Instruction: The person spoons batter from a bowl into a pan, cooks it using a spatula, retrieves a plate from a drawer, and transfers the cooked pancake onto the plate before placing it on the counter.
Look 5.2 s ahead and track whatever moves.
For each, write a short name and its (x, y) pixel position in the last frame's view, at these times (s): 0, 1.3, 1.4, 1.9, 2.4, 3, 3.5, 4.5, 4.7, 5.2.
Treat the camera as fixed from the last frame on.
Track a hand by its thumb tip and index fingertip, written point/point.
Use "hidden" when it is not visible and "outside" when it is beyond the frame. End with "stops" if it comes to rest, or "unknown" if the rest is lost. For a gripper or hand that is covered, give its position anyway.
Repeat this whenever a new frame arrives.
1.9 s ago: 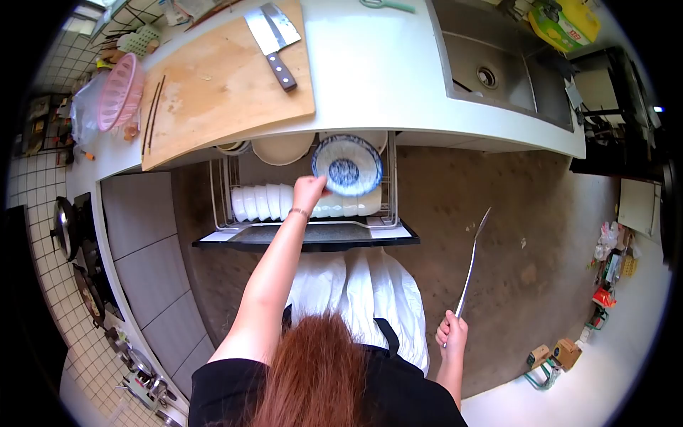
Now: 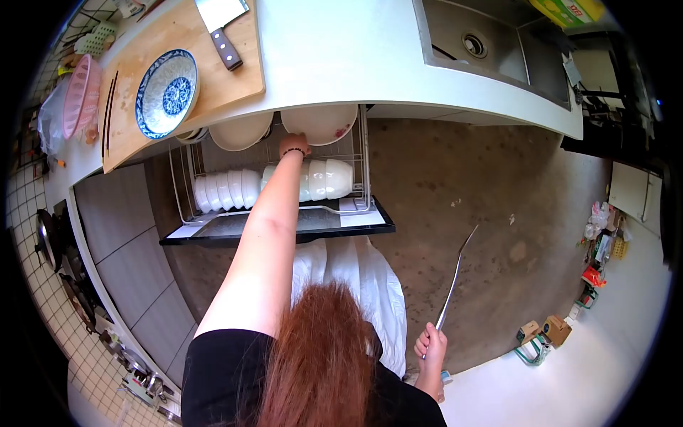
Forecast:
long metal spatula: (454, 286) (506, 254) (522, 235) (554, 210) (526, 192) (275, 110) (105, 130) (50, 268) (59, 305) (64, 318)
white plate with pink flowers: hidden (159, 251) (140, 271) (125, 285) (114, 295) (74, 209) (98, 109) (71, 139) (71, 139) hidden
left hand: (303, 136)/(304, 149) (167, 283)/(167, 261) (154, 293)/(157, 281) (197, 237)/(201, 222) (128, 314)/(125, 305) (89, 223)/(92, 211) (109, 121)/(119, 114) (165, 407)/(162, 404) outside/(222, 426) (189, 415)/(192, 409)
right hand: (432, 323)/(430, 334) (469, 298)/(468, 315) (479, 288)/(479, 304) (495, 294)/(492, 311) (481, 262)/(485, 288) (300, 238)/(320, 268) (142, 265)/(159, 290) (55, 259)/(55, 253) (60, 296)/(60, 291) (62, 310)/(62, 308)

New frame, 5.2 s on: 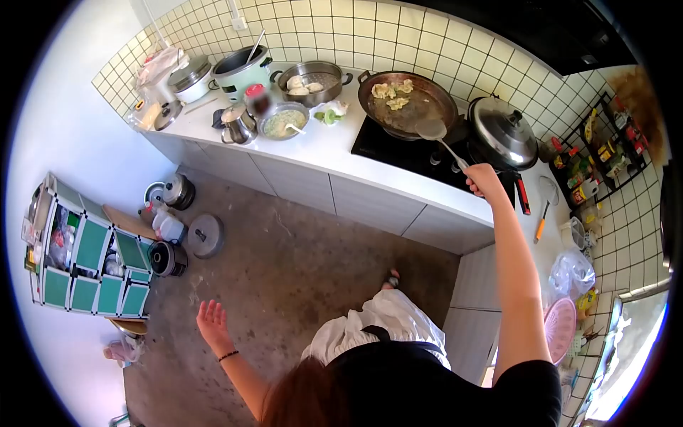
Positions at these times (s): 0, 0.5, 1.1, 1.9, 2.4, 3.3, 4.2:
long metal spatula: (451, 153) (422, 95) (425, 86) (436, 111) (396, 94) (419, 92) (432, 98)
plain white plate: hidden hidden hidden (168, 207) (168, 207) (310, 100) (345, 68)
vegetable pancake piece: hidden hidden hidden (380, 85) (374, 76) (392, 62) (350, 101)
left hand: (199, 310)/(203, 302) (220, 215)/(222, 211) (216, 165)/(220, 164) (187, 189)/(194, 185) (200, 196)/(218, 202) (288, 125)/(296, 127) (324, 91)/(332, 95)
right hand: (465, 171)/(467, 179) (435, 100)/(439, 106) (445, 108)/(444, 98) (463, 116)/(462, 121) (412, 103)/(412, 108) (436, 112)/(437, 113) (451, 114)/(456, 118)

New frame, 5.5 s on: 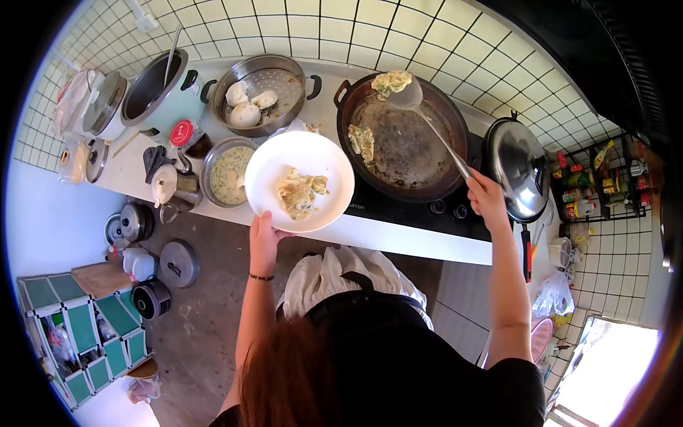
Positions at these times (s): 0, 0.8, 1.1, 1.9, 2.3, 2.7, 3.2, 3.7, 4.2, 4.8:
long metal spatula: (440, 138) (464, 168) (452, 174) (423, 133) (455, 144) (443, 171) (478, 162) (424, 118) (418, 111) (457, 133)
plain white plate: (300, 181) (307, 182) (283, 195) (274, 201) (308, 183) (318, 177) (295, 190) (280, 205) (280, 201) (295, 197)
vegetable pancake piece: (301, 193) (309, 192) (286, 205) (277, 212) (313, 191) (323, 189) (296, 205) (283, 220) (281, 215) (297, 209)
vegetable pancake piece: (392, 82) (301, 184) (277, 199) (268, 207) (304, 186) (315, 184) (289, 199) (276, 213) (274, 209) (291, 204)
vegetable pancake piece: (362, 142) (362, 142) (362, 142) (378, 92) (381, 84) (321, 140) (291, 152) (272, 172) (272, 167) (294, 163)
left hand: (266, 211)/(278, 207) (269, 206)/(285, 204) (248, 224)/(262, 219) (242, 234)/(256, 227) (276, 204)/(290, 200) (282, 199)/(297, 194) (256, 223)/(265, 212) (246, 241)/(254, 230) (248, 234)/(256, 227) (262, 224)/(271, 215)
right hand: (469, 181)/(465, 170) (505, 215)/(502, 200) (493, 192)/(487, 188) (456, 166)/(451, 160) (498, 197)/(494, 181) (503, 234)/(506, 208) (509, 183)/(506, 185) (457, 132)/(455, 134) (455, 145)/(452, 140) (491, 165)/(491, 153)

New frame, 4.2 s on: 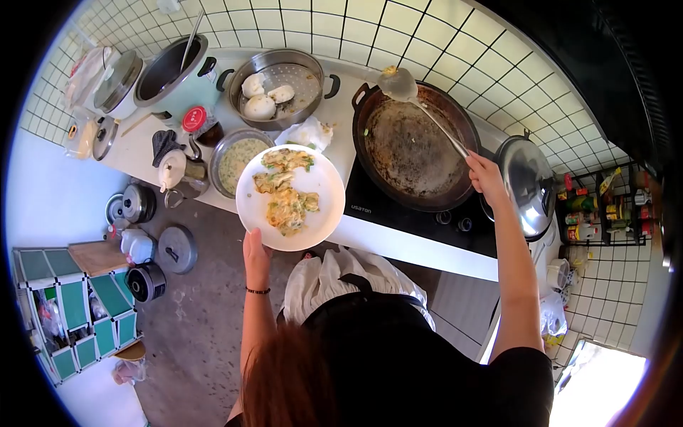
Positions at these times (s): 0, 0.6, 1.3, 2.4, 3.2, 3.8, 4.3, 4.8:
long metal spatula: (435, 122) (472, 147) (416, 110) (451, 122) (437, 147) (417, 140) (411, 146) (431, 210)
plain white plate: (290, 197) (307, 196) (312, 198) (308, 201) (313, 209) (316, 211) (320, 203) (312, 198)
vegetable pancake piece: (289, 211) (305, 208) (311, 209) (308, 212) (313, 220) (315, 221) (321, 214) (310, 211)
vegetable pancake piece: (284, 205) (301, 202) (306, 203) (304, 206) (309, 214) (311, 215) (317, 209) (307, 204)
vegetable pancake piece: (284, 162) (306, 162) (308, 169) (305, 172) (310, 182) (312, 185) (315, 179) (312, 169)
left hand: (254, 228)/(263, 221) (270, 219)/(280, 211) (282, 219)/(294, 215) (278, 221)/(288, 213) (287, 229)/(294, 220) (290, 227)/(301, 223) (299, 217)/(308, 214) (283, 217)/(292, 209)
right hand: (469, 159)/(466, 153) (501, 182)/(503, 170) (452, 118)/(448, 112) (496, 141)/(492, 124) (481, 155)/(471, 150) (454, 125)/(452, 125) (471, 133)/(458, 122) (498, 282)/(502, 250)

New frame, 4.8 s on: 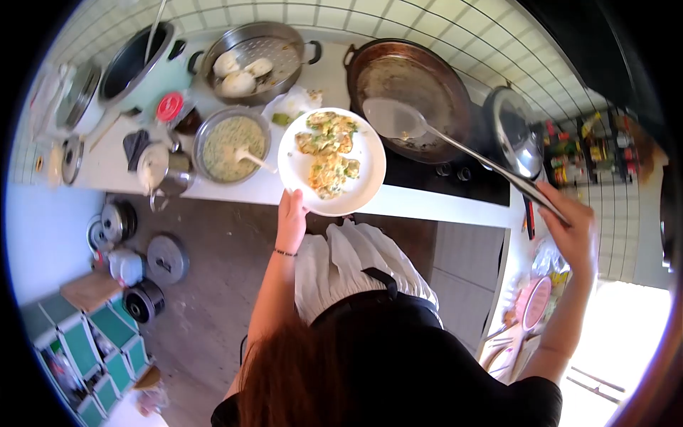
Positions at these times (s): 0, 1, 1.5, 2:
long metal spatula: (470, 153) outside (387, 370) (370, 313)
plain white plate: (332, 161) (404, 198) (450, 167) (459, 152)
vegetable pancake piece: (331, 175) (391, 195) (444, 170) (455, 159)
vegetable pancake piece: (327, 169) (398, 189) (447, 164) (455, 154)
vegetable pancake piece: (331, 128) (432, 186) (462, 153) (471, 141)
left hand: (297, 189)/(303, 179) (360, 165)/(373, 184) (422, 158)/(429, 167) (436, 165)/(435, 173)
right hand: (542, 212)/(542, 182) outside (313, 398)/(320, 382) (303, 356)/(311, 343)

